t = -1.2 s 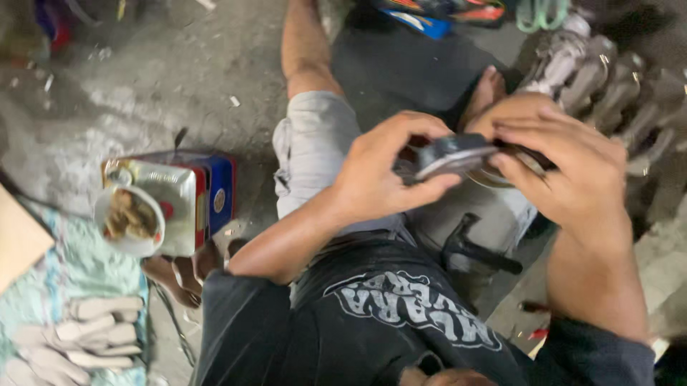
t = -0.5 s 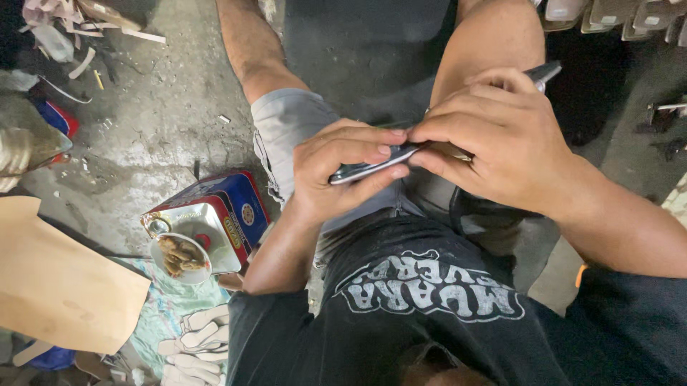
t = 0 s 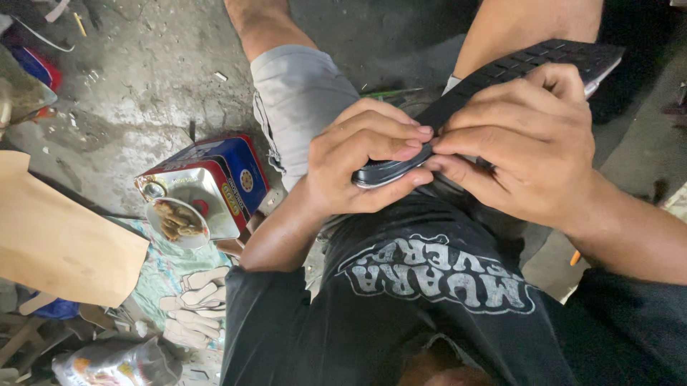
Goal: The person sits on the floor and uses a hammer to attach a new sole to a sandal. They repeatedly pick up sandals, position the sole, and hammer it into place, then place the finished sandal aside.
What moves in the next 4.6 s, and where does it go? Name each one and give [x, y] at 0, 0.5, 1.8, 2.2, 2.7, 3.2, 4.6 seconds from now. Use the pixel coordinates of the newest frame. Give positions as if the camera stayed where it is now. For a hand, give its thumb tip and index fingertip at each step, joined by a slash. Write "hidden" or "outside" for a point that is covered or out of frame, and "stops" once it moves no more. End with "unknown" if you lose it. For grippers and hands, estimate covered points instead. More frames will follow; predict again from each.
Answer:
pale woven sandal with black sole: [478, 102] [477, 105] [429, 62] [427, 83] [377, 118] [378, 133] [381, 138]
black-handled hammer: [511, 195] [511, 195] [511, 195] [511, 195] [511, 195] [505, 171] [461, 173]
left hand: [428, 172]/[411, 147] [404, 170]/[409, 145] [422, 107]/[410, 68] [429, 130]/[414, 68] [347, 66]/[366, 42] [377, 132]/[341, 23] [387, 180]/[371, 89]
right hand: [433, 161]/[447, 145] [427, 171]/[452, 148] [458, 102]/[443, 76] [452, 110]/[437, 94] [410, 134]/[393, 127] [480, 183]/[455, 149] [419, 182]/[417, 168]

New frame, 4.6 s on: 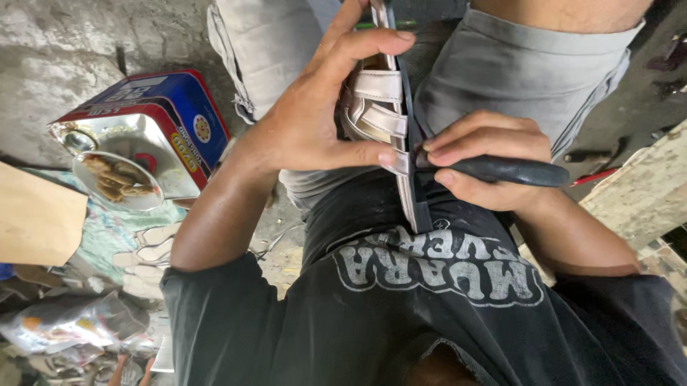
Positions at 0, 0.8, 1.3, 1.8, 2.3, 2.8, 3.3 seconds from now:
pale woven sandal with black sole: [395, 116] [421, 121] [424, 126] [429, 122] [436, 91] [441, 105] [444, 110]
black-handled hammer: [488, 168] [529, 164] [531, 180] [557, 173] [555, 139] [565, 148] [584, 152]
left hand: [394, 167]/[392, 49] [419, 160]/[437, 58] [429, 175]/[445, 40] [436, 167]/[457, 35] [438, 134]/[455, 36] [443, 129]/[459, 65] [454, 127]/[465, 89]
right hand: [432, 173]/[433, 157] [458, 170]/[457, 153] [460, 181]/[462, 163] [470, 172]/[472, 151] [478, 145]/[481, 121] [480, 149]/[483, 131] [494, 143]/[501, 121]

